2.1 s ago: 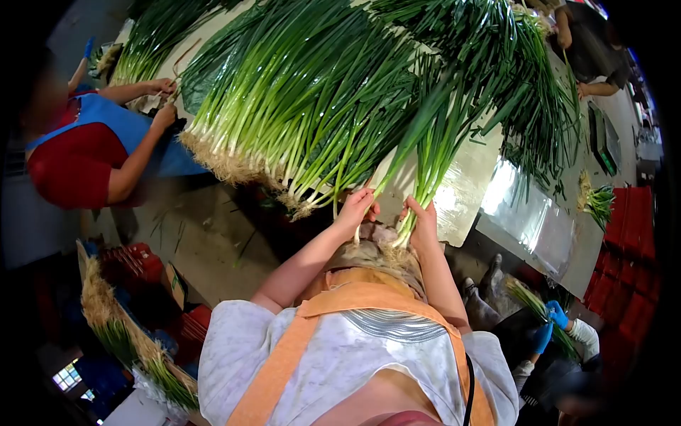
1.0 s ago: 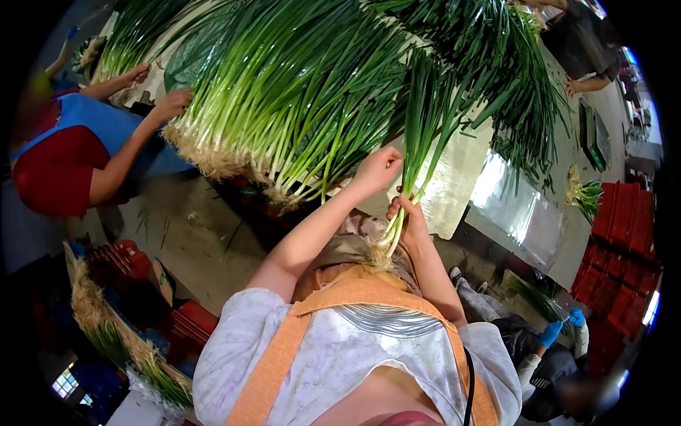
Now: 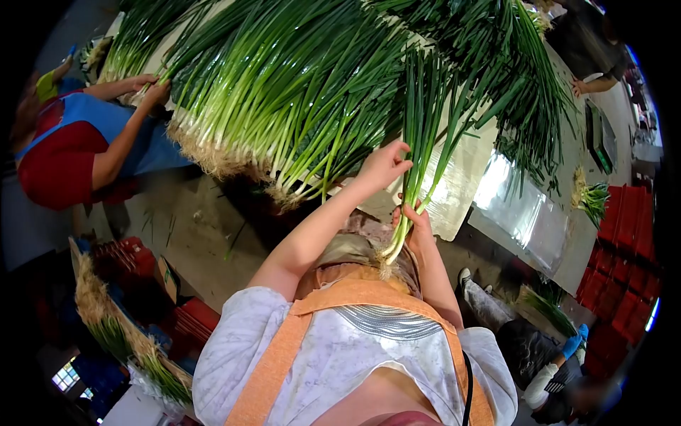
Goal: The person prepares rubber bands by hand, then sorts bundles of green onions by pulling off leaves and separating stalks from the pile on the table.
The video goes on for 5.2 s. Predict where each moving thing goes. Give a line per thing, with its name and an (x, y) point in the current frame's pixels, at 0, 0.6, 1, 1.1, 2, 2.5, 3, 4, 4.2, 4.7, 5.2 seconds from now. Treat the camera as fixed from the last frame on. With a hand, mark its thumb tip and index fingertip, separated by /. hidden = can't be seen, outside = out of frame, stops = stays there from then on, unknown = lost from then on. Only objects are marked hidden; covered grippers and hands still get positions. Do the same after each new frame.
bunch of green onions: (421, 149) (422, 155) (420, 152) (419, 153) (430, 158) (430, 159) (430, 159) (385, 143) (373, 147) (369, 148) (365, 150)
few green onion stalks: hidden hidden hidden hidden hidden hidden (284, 103) (338, 128) (336, 129) (337, 131) (344, 141)
left hand: (407, 160)/(402, 152) (362, 198)/(367, 204) (297, 162)/(294, 159) (279, 141)/(275, 132) (261, 118)/(260, 104) (287, 125)/(274, 101) (280, 130)/(271, 125) (332, 175)/(329, 173) (334, 175)/(330, 174) (333, 173)/(330, 178) (326, 203)/(332, 203)
right hand: (405, 204)/(401, 196) (407, 206)/(404, 198) (405, 204)/(402, 195) (406, 204)/(402, 196) (415, 207)/(411, 199) (415, 207)/(410, 199) (415, 208)/(411, 199) (352, 194)/(353, 185) (341, 195)/(342, 185) (342, 186)/(345, 183) (346, 185)/(345, 180)

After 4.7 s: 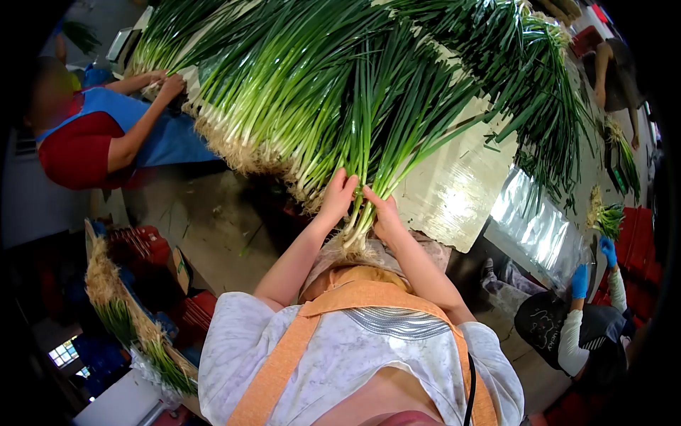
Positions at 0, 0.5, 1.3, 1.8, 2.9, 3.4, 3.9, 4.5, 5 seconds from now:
bunch of green onions: (392, 154) (388, 157) (399, 156) (447, 161) (455, 190) (451, 189) (487, 178) (456, 171) (436, 170)
loose green onion leaf: hidden (343, 168) (279, 183) (301, 137) stops
single green onion: hidden hidden hidden hidden hidden hidden (387, 134) (384, 136) (420, 164)
left hand: (356, 176)/(353, 182) (347, 205)/(354, 205) (276, 233)/(277, 242) (297, 214)/(281, 196) (417, 142)/(447, 153) (436, 148)/(460, 156) (388, 159)/(384, 162) (381, 174)/(371, 166) (403, 212)/(397, 204)
right hand: (364, 189)/(367, 187) (368, 189)/(367, 184) (381, 180)/(378, 180) (439, 197)/(429, 190) (437, 258)/(436, 246) (434, 263)/(437, 250) (462, 213)/(463, 216) (425, 199)/(424, 199) (410, 198)/(409, 196)

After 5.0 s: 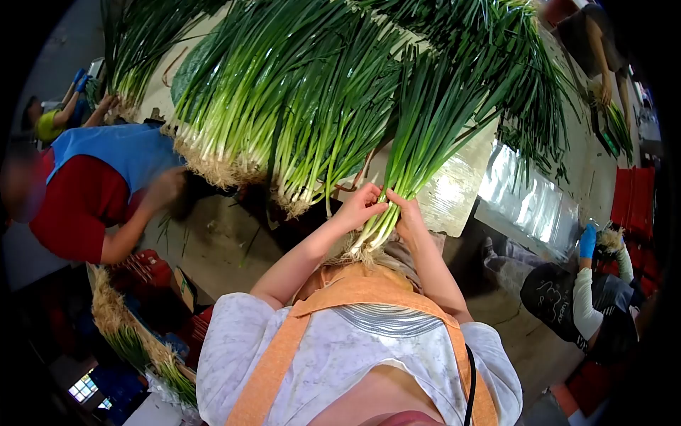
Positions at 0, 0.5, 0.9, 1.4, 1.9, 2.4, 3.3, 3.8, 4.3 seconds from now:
single green onion: hidden hidden hidden hidden hidden (345, 132) (374, 135) (401, 161) (401, 170)
left hand: (384, 205)/(378, 198) (389, 181)/(383, 183) (388, 176)/(384, 178) (325, 161)/(316, 151) (333, 166)/(325, 160) (344, 174)/(337, 166) (357, 173)/(355, 173) (368, 193)/(364, 191) (346, 187)/(347, 190)
right hand: (389, 190)/(389, 188) (389, 190)/(388, 187) (387, 190)/(388, 185) (394, 194)/(395, 188) (392, 193)/(394, 189) (395, 195)/(395, 195) (390, 192)/(389, 193) (377, 180)/(380, 177) (381, 180)/(383, 178)

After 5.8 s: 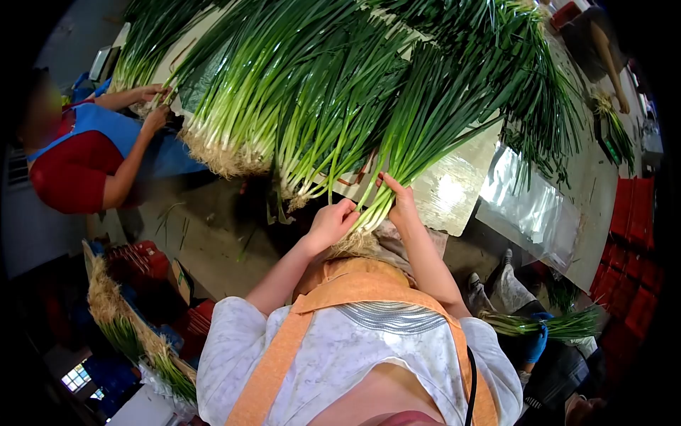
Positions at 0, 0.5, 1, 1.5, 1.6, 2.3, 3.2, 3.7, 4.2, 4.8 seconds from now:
bunch of green onions: (411, 155) (410, 155) (423, 150) (408, 144) (405, 145) (382, 180) (400, 252) (369, 327) (328, 373) (311, 399)
left hand: (357, 214)/(351, 211) (370, 220)/(362, 209) (369, 223)/(362, 192) (381, 186)/(369, 148) (374, 185)/(366, 150) (337, 229)/(331, 196) (366, 300)/(350, 279) (376, 347)/(351, 341) (359, 382)/(335, 381) (346, 396)/(325, 398)
right hand: (385, 176)/(385, 172) (383, 174)/(381, 172) (384, 177)/(383, 175) (346, 195)/(358, 179) (341, 202)/(353, 184) (462, 210)/(463, 204) (457, 219)/(454, 216) (402, 293)/(398, 292) (328, 358)/(326, 359) (297, 399)/(294, 401)

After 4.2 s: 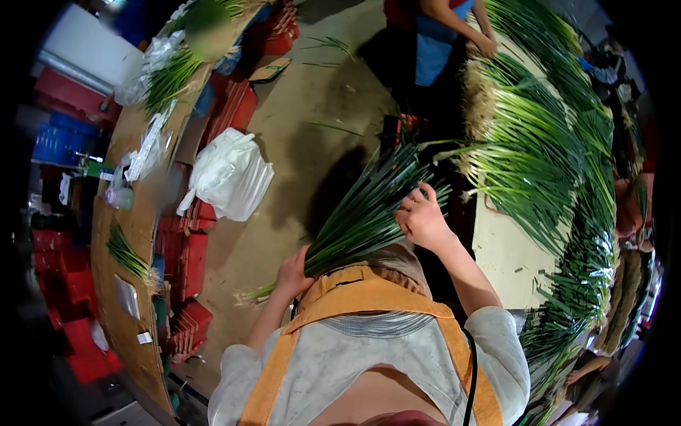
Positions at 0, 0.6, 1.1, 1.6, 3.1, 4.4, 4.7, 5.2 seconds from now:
bunch of green onions: (346, 232) (263, 223) (259, 228) (256, 222) (271, 225) (245, 227) (211, 262) (111, 283)
left hand: (313, 275)/(308, 246) (262, 268)/(252, 243) (266, 272)/(249, 250) (266, 274)/(244, 254) (270, 263)/(253, 241) (268, 275)/(244, 263) (240, 294)/(214, 290) (133, 291)/(123, 296)
right hand: (405, 222)/(404, 220) (303, 201)/(299, 198) (297, 191)/(286, 180) (306, 171)/(296, 170) (333, 184)/(331, 179) (364, 171)/(355, 149) (344, 194)/(336, 181) (286, 222)/(281, 211)

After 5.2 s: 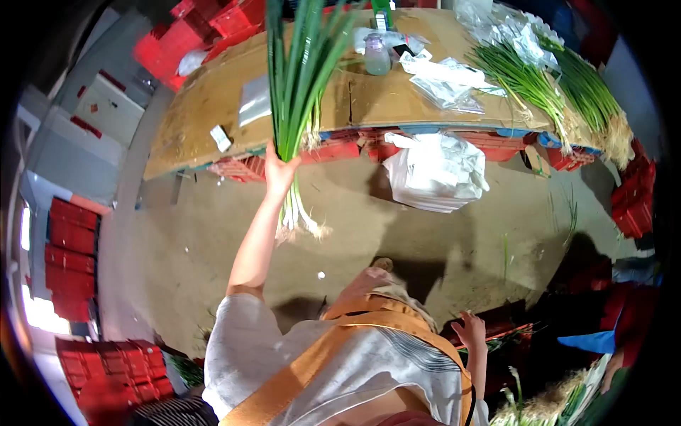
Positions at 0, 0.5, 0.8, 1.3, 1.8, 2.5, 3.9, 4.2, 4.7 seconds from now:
bunch of green onions: (291, 112) (313, 84) (316, 88) (321, 90) (321, 90) hidden hidden hidden hidden
left hand: (299, 157)/(279, 136) (316, 108)/(298, 90) (323, 116)/(308, 98) (375, 186)/(378, 170) (428, 286)/(435, 275) (504, 344)/(511, 338) outside/(518, 424) (506, 421)/(516, 418) outside
right hand: (454, 325)/(461, 314) (436, 332)/(447, 324) (427, 334)/(437, 329) (436, 348)/(440, 341) (450, 415)/(468, 414) outside outside outside outside

